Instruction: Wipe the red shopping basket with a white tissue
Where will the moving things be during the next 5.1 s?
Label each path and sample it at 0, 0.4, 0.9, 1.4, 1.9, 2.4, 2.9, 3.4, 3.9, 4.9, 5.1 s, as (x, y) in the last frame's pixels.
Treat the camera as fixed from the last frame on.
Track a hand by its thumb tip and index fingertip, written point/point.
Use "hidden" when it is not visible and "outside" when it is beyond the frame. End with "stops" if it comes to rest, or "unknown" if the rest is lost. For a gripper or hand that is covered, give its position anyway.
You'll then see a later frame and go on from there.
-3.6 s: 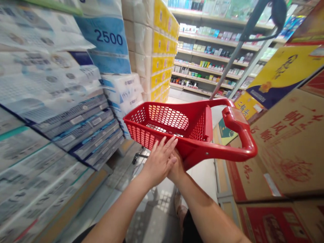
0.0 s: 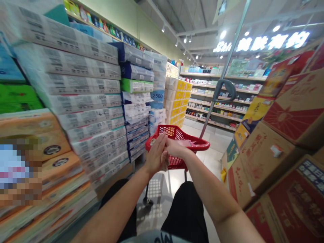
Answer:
red shopping basket cart: (175, 142) (167, 144) (169, 146) (172, 147) (170, 146) stops
crumpled white tissue cloth: (166, 159) (156, 154) (150, 156) (155, 161) (155, 163) (156, 163) (157, 164) hidden hidden (154, 160) hidden
left hand: (165, 150)/(165, 137) (160, 142)/(158, 143) (155, 139)/(153, 143) (162, 143)/(159, 146) (165, 143)/(162, 145) (166, 143)/(163, 145) (165, 146)/(162, 148) (164, 149)/(163, 140) (151, 156)/(157, 144) (156, 152)/(157, 142) (157, 153)/(159, 143)
right hand: (161, 145)/(159, 137) (169, 142)/(168, 138) (168, 142)/(168, 139) (175, 144)/(174, 141) (172, 143)/(172, 141) stops

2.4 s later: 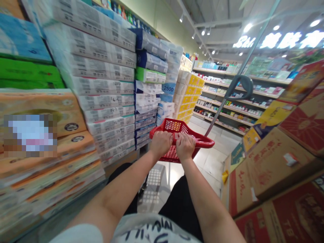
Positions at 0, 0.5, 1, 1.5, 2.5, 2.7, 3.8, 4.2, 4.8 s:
crumpled white tissue cloth: (162, 153) (162, 153) hidden hidden (160, 149) hidden hidden (165, 143) (170, 154)
left hand: (173, 135)/(170, 136) (172, 137)/(169, 139) (171, 140)/(171, 131) (157, 145)/(165, 134) (163, 142)/(165, 132) (164, 143)/(167, 133) (169, 140)/(170, 134) (167, 139)/(167, 135) (175, 137)/(171, 136)

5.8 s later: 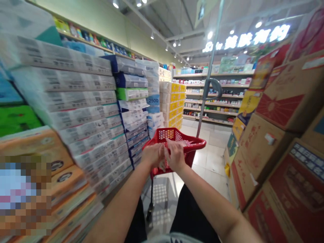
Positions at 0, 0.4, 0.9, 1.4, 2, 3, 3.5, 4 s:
crumpled white tissue cloth: (163, 161) (166, 154) (169, 146) (166, 144) (160, 145) (161, 152) stops
left hand: (162, 145)/(162, 148) (156, 144)/(158, 144) (164, 149)/(162, 146) (160, 148)/(159, 152) (157, 149)/(155, 153) (156, 151)/(158, 145) stops
right hand: (166, 148)/(165, 140) (157, 157)/(155, 144) (171, 142)/(169, 137) (166, 141)/(168, 142) (161, 145)/(162, 145) (164, 159)/(160, 152) (165, 158)/(161, 152) (168, 158)/(162, 154)

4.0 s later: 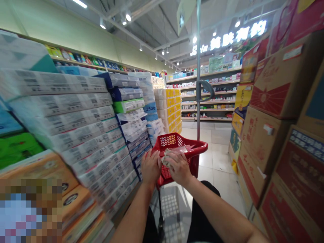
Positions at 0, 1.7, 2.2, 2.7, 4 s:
red shopping basket cart: (175, 153) (149, 157) (148, 157) (150, 158) (172, 153)
crumpled white tissue cloth: (167, 159) hidden hidden (158, 158) (164, 159)
left hand: (160, 158)/(161, 152) (154, 160)/(154, 158) (152, 160)/(153, 158) (152, 159)/(153, 158) (156, 157)/(158, 155)

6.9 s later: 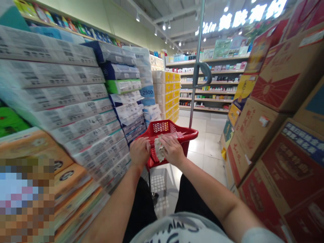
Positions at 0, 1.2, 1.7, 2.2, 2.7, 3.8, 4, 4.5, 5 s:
crumpled white tissue cloth: (159, 148) (161, 145) (163, 140) (162, 142) (164, 145) (167, 144) (168, 144) (170, 139) (170, 140)
left hand: (149, 142)/(151, 141) (158, 141)/(157, 135) stops
right hand: (164, 147)/(159, 139) (162, 142)/(158, 139) (167, 142)/(164, 137) (168, 143)/(164, 137) (168, 145)/(163, 138) (173, 143)/(169, 137) (172, 142)/(169, 136) (174, 139)/(171, 135) (175, 140)/(172, 135)

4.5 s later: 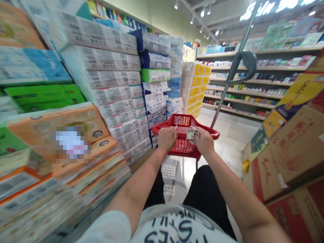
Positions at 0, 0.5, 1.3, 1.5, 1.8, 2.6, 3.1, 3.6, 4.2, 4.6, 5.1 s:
crumpled white tissue cloth: (191, 134) (191, 135) (193, 131) (194, 138) (194, 132) (185, 131) (181, 129) (182, 135) (185, 133) (186, 133) (189, 130)
right hand: (196, 134)/(193, 130) (196, 136)/(194, 130) (199, 131)/(197, 128) (198, 136)/(197, 131) (199, 132)/(198, 130) (187, 133)/(185, 128) (182, 133)/(181, 126) (183, 134)/(182, 130) (186, 134)/(185, 130) (188, 135)/(187, 129) (191, 131)/(190, 131)

